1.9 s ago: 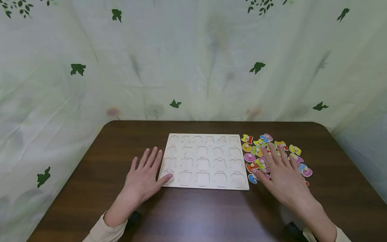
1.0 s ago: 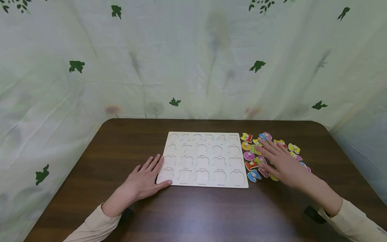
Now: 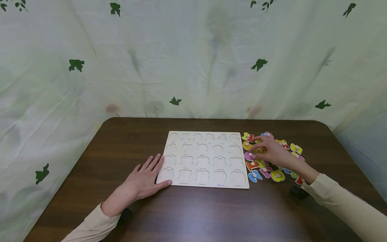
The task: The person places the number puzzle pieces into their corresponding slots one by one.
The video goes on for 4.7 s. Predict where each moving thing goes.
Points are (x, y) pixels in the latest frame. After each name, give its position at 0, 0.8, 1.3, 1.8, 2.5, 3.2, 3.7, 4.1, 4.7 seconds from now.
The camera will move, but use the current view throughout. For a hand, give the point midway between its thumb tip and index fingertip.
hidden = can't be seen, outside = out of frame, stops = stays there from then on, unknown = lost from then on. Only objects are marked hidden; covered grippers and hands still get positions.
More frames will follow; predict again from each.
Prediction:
pink number 0 puzzle piece: (249, 156) (248, 152) (235, 145) (217, 140) (194, 135) (175, 136) stops
right hand: (245, 155) (243, 151) (229, 144) (212, 140) (188, 134) (170, 135) (168, 136) (170, 132) (182, 128)

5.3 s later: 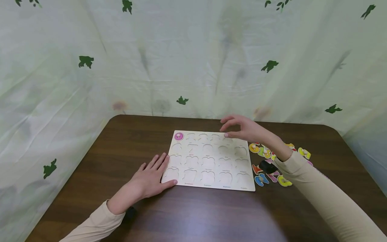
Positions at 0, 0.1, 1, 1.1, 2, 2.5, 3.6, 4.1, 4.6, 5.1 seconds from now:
orange number 1 puzzle piece: (257, 169) (257, 169) (257, 169) (257, 169) (257, 163) (238, 151) (198, 136) (190, 137) stops
right hand: (217, 135) (222, 138) (254, 166) (254, 167) (250, 163) (233, 151) (193, 135) (185, 137) (190, 133) (205, 127)

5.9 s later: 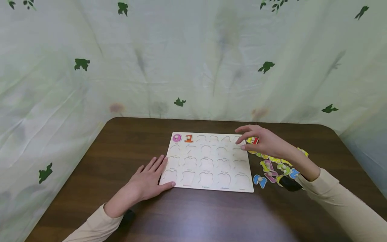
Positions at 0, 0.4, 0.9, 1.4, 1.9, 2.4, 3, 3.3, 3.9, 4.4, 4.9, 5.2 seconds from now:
blue number 2 puzzle piece: (260, 181) (260, 181) (260, 181) (260, 182) (255, 173) (241, 156) (214, 141) (203, 138) stops
right hand: (234, 148) (248, 165) (253, 180) (254, 183) (251, 174) (236, 157) (210, 143) (200, 138) (196, 139) (210, 135) (233, 134) (247, 136)

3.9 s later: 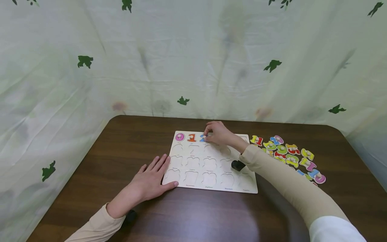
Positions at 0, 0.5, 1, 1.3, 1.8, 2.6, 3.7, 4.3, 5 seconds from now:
green number 3 puzzle piece: (289, 169) (289, 169) (289, 169) (289, 169) (289, 169) (289, 169) (271, 163) (242, 147) (219, 139)
right hand: (199, 138) (213, 134) (237, 134) (252, 136) (271, 142) (286, 168) (265, 162) (237, 147) (215, 138)

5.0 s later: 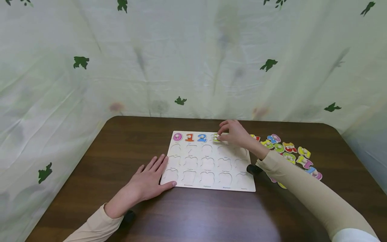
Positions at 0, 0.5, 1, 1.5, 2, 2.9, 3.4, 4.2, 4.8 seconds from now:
red number 4 puzzle piece: (311, 186) (311, 186) (311, 186) (311, 186) (311, 186) (311, 188) (305, 183) (259, 155) (235, 141)
right hand: (212, 138) (209, 139) (225, 134) (260, 148) (292, 169) (305, 190) (298, 184) (254, 156) (230, 141)

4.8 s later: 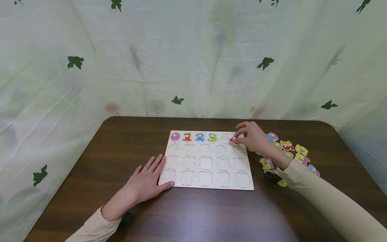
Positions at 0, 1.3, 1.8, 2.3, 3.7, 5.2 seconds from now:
red number 4 puzzle piece: (233, 140) (223, 138) stops
yellow number 5 puzzle piece: (302, 150) (302, 150) (302, 150) hidden (300, 149) (290, 141)
right hand: (228, 140) (218, 138) (227, 135) (258, 143) (296, 150) (285, 138)

